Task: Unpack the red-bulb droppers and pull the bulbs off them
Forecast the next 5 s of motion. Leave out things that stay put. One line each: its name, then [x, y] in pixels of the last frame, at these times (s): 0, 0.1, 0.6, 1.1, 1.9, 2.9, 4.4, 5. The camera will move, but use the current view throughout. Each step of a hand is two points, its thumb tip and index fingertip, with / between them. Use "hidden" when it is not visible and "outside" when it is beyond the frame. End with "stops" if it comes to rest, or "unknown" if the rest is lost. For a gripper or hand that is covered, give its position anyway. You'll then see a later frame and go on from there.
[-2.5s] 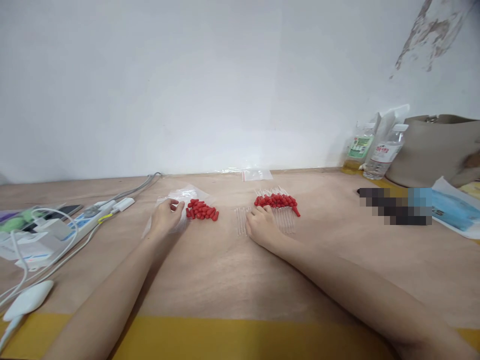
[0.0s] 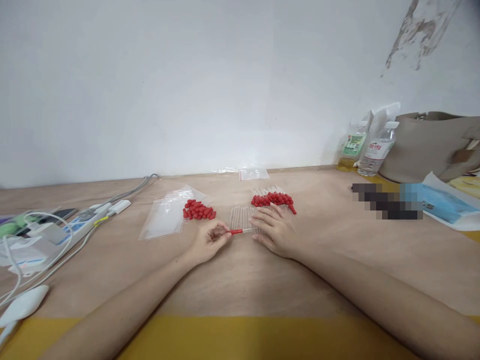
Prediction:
red rubber bulb: [236, 232] [238, 233] [242, 237] [240, 244] [176, 206] hidden hidden hidden
clear glass dropper tube: [250, 230] [250, 232] [248, 236] [249, 243] [263, 218] hidden hidden hidden
red rubber bulb: hidden hidden hidden hidden hidden hidden [259, 199] [239, 232]
clear glass dropper tube: hidden hidden hidden hidden hidden hidden [259, 191] [253, 229]
left hand: [230, 235]/[228, 233] [232, 236]/[231, 234] [242, 239]/[245, 236] [242, 244]/[242, 249] [179, 210]/[181, 205] [242, 235]/[240, 217] [260, 196]/[263, 197] [231, 237]/[235, 234]
right hand: [255, 234]/[250, 222] [255, 235]/[251, 228] [249, 239]/[248, 240] [254, 245]/[253, 245] [268, 227]/[258, 217] [250, 217]/[250, 220] [267, 227]/[265, 228] [258, 232]/[252, 220]

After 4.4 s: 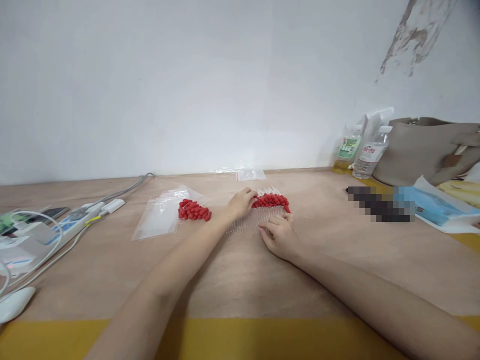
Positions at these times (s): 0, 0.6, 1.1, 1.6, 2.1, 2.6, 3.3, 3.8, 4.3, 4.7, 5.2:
red rubber bulb: [254, 200] [234, 233] [238, 239] [238, 245] [213, 224] [180, 204] hidden hidden hidden hidden hidden
clear glass dropper tube: [254, 192] [247, 231] [244, 239] [245, 245] [263, 229] [260, 217] hidden hidden hidden hidden hidden
red rubber bulb: hidden hidden hidden hidden hidden hidden hidden hidden [261, 199] [253, 202] [233, 232]
clear glass dropper tube: hidden hidden hidden hidden hidden hidden hidden hidden [260, 192] [259, 196] [246, 229]
left hand: [256, 198]/[259, 198] [225, 239]/[230, 236] [240, 241]/[242, 239] [238, 245]/[237, 249] [212, 224]/[216, 226] [182, 205]/[181, 202] [214, 220]/[217, 211] [238, 235]/[241, 218] [238, 235]/[240, 217] [235, 218]/[239, 213] [242, 233]/[245, 228]
right hand: [262, 228]/[260, 230] [253, 234]/[247, 222] [246, 240]/[249, 244] [250, 246]/[250, 246] [270, 234]/[262, 229] [265, 219]/[259, 215] [236, 222]/[241, 222] [262, 203]/[262, 201] [264, 198]/[261, 200] [257, 203]/[253, 201] [250, 236]/[245, 220]

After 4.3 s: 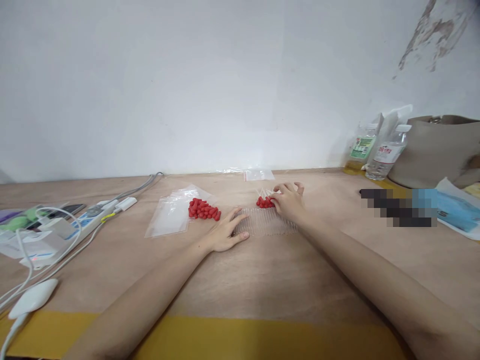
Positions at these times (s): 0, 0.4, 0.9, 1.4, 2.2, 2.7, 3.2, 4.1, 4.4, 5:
red rubber bulb: [271, 199] [264, 202] [244, 232] [250, 245] [176, 202] [186, 207] hidden hidden hidden hidden
clear glass dropper tube: [270, 192] [270, 196] [258, 229] [257, 244] [258, 211] [252, 222] hidden hidden hidden hidden
red rubber bulb: hidden hidden hidden hidden hidden hidden hidden [276, 193] [264, 220] [261, 237]
clear glass dropper tube: hidden hidden hidden hidden hidden hidden hidden [268, 189] [250, 220] [250, 234]
left hand: [248, 235]/[250, 217] [247, 217]/[250, 213] [253, 233]/[256, 228] [250, 248]/[249, 251] [179, 203]/[179, 196] [183, 201]/[185, 201] [258, 239]/[262, 220] [259, 231]/[262, 214] [245, 226]/[250, 213] [248, 239]/[250, 234]
right hand: [274, 198]/[271, 200] [268, 203]/[265, 201] [262, 236]/[257, 220] [261, 248]/[258, 248] [261, 217]/[260, 218] [248, 227]/[254, 225] [263, 220]/[264, 218] [278, 191]/[275, 190] [271, 220]/[263, 215] [256, 242]/[253, 233]

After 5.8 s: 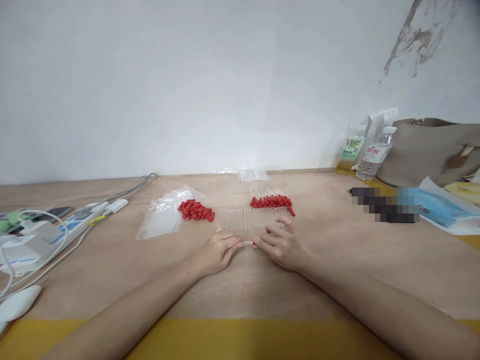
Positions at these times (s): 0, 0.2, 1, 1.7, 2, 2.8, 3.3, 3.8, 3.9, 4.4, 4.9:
red rubber bulb: [256, 244] [278, 217] [296, 209] hidden hidden [296, 212] stops
clear glass dropper tube: [247, 243] [224, 221] [222, 220] hidden hidden hidden hidden hidden hidden hidden hidden
red rubber bulb: hidden hidden hidden [287, 200] [282, 198] [258, 231] [256, 241] [258, 244] [260, 243] [308, 200] [303, 207]
clear glass dropper tube: hidden hidden hidden [281, 192] [275, 194] [245, 231] [248, 241] [249, 244] [249, 242] [213, 209] [219, 220]
left hand: [241, 245]/[238, 252] [222, 226]/[224, 231] [224, 221]/[223, 221] [221, 221]/[223, 220] [222, 221]/[224, 220] [240, 234]/[244, 229] [246, 242]/[245, 243] [243, 246]/[244, 246] [240, 244]/[243, 244] [211, 214]/[215, 211] [224, 222]/[222, 223]
right hand: [256, 243]/[255, 241] [277, 218]/[273, 214] [296, 210]/[296, 212] [281, 203]/[279, 199] [280, 198]/[278, 198] [267, 233]/[259, 230] [253, 243]/[254, 241] [259, 244]/[258, 243] [263, 242]/[262, 242] [309, 200]/[304, 194] [303, 208]/[304, 208]

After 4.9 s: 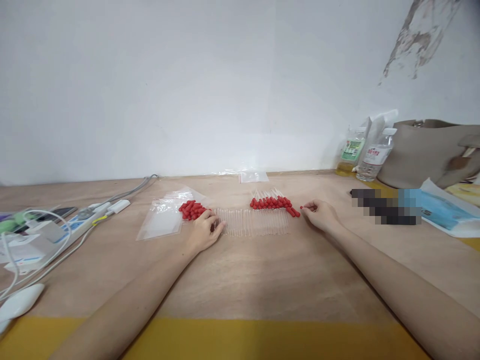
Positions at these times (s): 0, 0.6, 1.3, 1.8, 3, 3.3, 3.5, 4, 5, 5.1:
red rubber bulb: hidden hidden [284, 198] [253, 233] [253, 243] [265, 233] [290, 209] [305, 204] hidden hidden
clear glass dropper tube: hidden hidden [278, 192] [241, 232] [246, 242] [237, 232] [212, 208] [216, 219] hidden hidden
left hand: [223, 222]/[221, 224] [221, 221]/[222, 216] [221, 221]/[223, 216] [238, 237]/[245, 230] [244, 243]/[243, 244] [229, 231]/[231, 232] [207, 216]/[215, 209] [215, 218]/[219, 220] [224, 229]/[227, 223] [224, 230]/[227, 224]
right hand: [303, 209]/[304, 209] [301, 202]/[299, 207] [281, 191]/[282, 197] [261, 234]/[257, 234] [255, 245]/[251, 242] [268, 235]/[262, 232] [292, 206]/[287, 202] [306, 207]/[307, 206] [289, 201]/[289, 200] [279, 203]/[279, 201]

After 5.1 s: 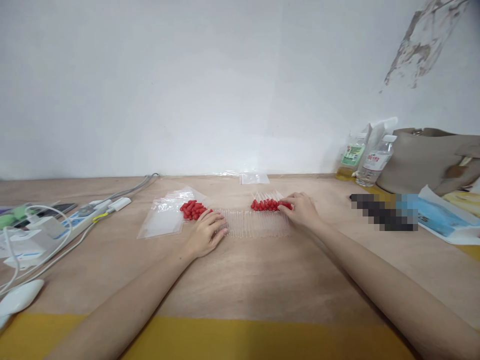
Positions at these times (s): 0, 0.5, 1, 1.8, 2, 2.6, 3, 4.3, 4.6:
red rubber bulb: [287, 204] [284, 199] [255, 236] [255, 241] [257, 243] [313, 198] [303, 209] hidden hidden
clear glass dropper tube: hidden [275, 196] [244, 234] [249, 240] [248, 242] [217, 212] [220, 221] hidden hidden
left hand: [225, 230]/[229, 224] [226, 230]/[230, 225] [242, 236]/[246, 229] [245, 241]/[240, 244] [245, 243]/[243, 245] [215, 216]/[221, 212] [223, 221]/[224, 221] [224, 227]/[227, 221] [226, 228]/[229, 222]
right hand: [280, 205]/[280, 204] [278, 195]/[278, 200] [264, 239]/[258, 236] [257, 240]/[256, 239] [260, 240]/[256, 240] [314, 202]/[311, 196] [301, 207]/[303, 208] [289, 201]/[290, 206] [290, 196]/[291, 201]

